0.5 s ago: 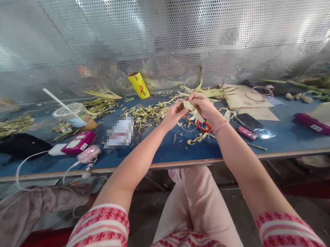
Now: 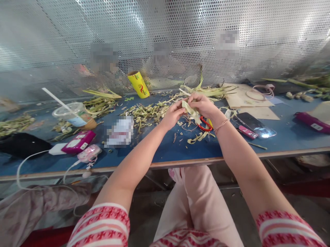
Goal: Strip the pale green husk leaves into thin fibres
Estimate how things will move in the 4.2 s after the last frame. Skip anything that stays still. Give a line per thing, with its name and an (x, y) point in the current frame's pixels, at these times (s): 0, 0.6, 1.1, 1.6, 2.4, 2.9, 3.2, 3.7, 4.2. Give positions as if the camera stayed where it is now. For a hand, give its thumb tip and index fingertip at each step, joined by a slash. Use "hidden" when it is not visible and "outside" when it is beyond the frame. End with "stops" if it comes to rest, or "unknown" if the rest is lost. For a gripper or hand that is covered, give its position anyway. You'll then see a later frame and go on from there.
pale green husk leaf: (189, 110) (189, 106) (187, 105) (188, 104) (195, 106) (190, 109) (188, 109) (185, 110) (180, 110)
left hand: (187, 108)/(191, 100) (188, 109)/(190, 97) (186, 110)/(186, 98) (186, 108)/(181, 105) (194, 117)/(189, 106) (186, 103)/(187, 108) (181, 99)/(184, 104) (181, 98)/(182, 105) (170, 100)/(173, 103)
right hand: (186, 106)/(189, 104) (190, 89)/(189, 90) (188, 95)/(189, 98) (192, 88)/(195, 97) (204, 86)/(202, 93) (196, 90)/(194, 96) (192, 91)/(190, 97) (189, 93)/(188, 100) (181, 95)/(184, 105)

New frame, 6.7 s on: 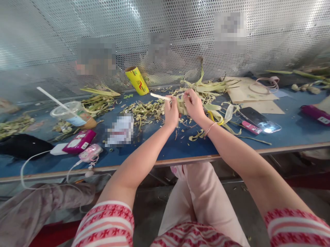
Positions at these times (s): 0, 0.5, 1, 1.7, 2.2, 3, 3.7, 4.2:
pale green husk leaf: (181, 105) (190, 108) (183, 105) (191, 106) (182, 101) (187, 102) (185, 103) (180, 104)
left hand: (175, 93)/(177, 98) (190, 100)/(190, 108) (179, 94)/(182, 102) (190, 99)/(191, 107) (183, 95)/(183, 103) (178, 93)/(181, 103) (170, 91)/(174, 101) (168, 90)/(173, 102)
right hand: (183, 94)/(182, 97) (194, 85)/(192, 92) (183, 90)/(179, 104) (195, 86)/(192, 95) (180, 92)/(185, 101) (191, 86)/(194, 94) (185, 89)/(188, 100) (179, 96)/(182, 105)

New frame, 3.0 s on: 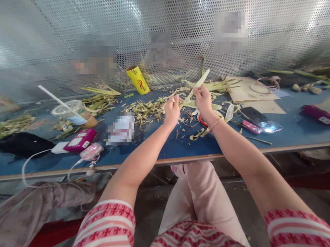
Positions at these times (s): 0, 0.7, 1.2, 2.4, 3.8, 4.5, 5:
pale green husk leaf: (188, 101) (186, 102) (181, 104) (183, 104) (181, 97) stops
left hand: (179, 92)/(181, 102) (171, 91)/(175, 100) (169, 90)/(173, 101) (179, 92)/(178, 102) unknown
right hand: (192, 85)/(195, 93) (186, 88)/(189, 99) (180, 95)/(183, 104) (183, 88)/(188, 101) (179, 92)/(188, 103) (181, 94)/(186, 102) (181, 92)/(191, 102)

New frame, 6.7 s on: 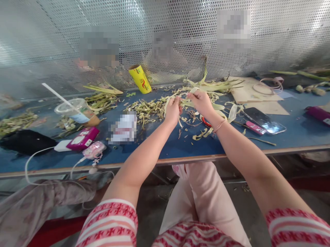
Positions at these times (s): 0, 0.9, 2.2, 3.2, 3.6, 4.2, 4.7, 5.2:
pale green husk leaf: (185, 100) (188, 101) (184, 100) (179, 107) (185, 99) (187, 99) (190, 95) (186, 98)
left hand: (178, 89)/(180, 100) (183, 90)/(185, 97) (180, 91)/(179, 99) (173, 99)/(176, 104) (179, 111)/(183, 105) (183, 109)/(186, 108) (189, 103)/(190, 102) (180, 98)/(179, 99)
right hand: (187, 93)/(193, 101) (190, 88)/(198, 98) (187, 95)/(189, 100) (182, 111)/(179, 112) (184, 102)/(185, 105) (185, 99)/(186, 105) (187, 95)/(189, 86) (190, 101)/(188, 88)

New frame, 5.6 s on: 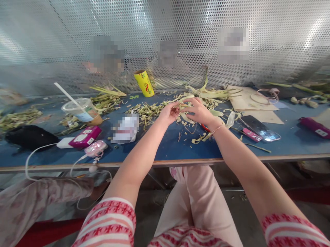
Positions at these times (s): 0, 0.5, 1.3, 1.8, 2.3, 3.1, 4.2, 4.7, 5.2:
pale green husk leaf: (184, 107) (190, 105) (189, 110) (189, 111) (194, 117) (188, 109) (193, 112) stops
left hand: (179, 102)/(178, 102) (185, 111)/(188, 109) (187, 109)/(184, 110) (184, 110)/(183, 110) (196, 117)/(191, 120) (190, 109)/(189, 114) (193, 108)/(189, 112) (188, 106)/(187, 108) (189, 111)/(188, 108)
right hand: (186, 113)/(180, 112) (189, 101)/(190, 108) (192, 107)/(193, 110) (196, 101)/(192, 104) (192, 103)/(188, 103) (195, 104)/(190, 106) (195, 93)/(198, 94) (193, 100)/(186, 102) (191, 104)/(185, 101)

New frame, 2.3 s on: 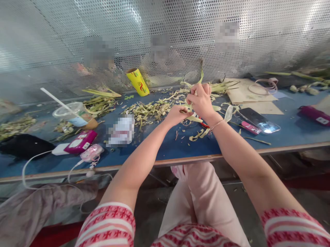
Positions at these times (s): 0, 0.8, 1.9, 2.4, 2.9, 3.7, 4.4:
pale green husk leaf: (191, 113) (184, 106) (190, 108) (187, 110) (189, 109) (188, 106) (189, 106)
left hand: (192, 113)/(187, 117) (186, 106)/(186, 111) (189, 104)/(185, 108) (184, 103)/(182, 105) (185, 107)/(184, 105) (186, 106)/(185, 102) (187, 104)/(185, 103)
right hand: (187, 99)/(184, 100) (191, 100)/(186, 102) (190, 88)/(194, 89) (188, 96)/(182, 99) (187, 100)/(180, 98) (188, 99)/(181, 95) (185, 98)/(181, 96)

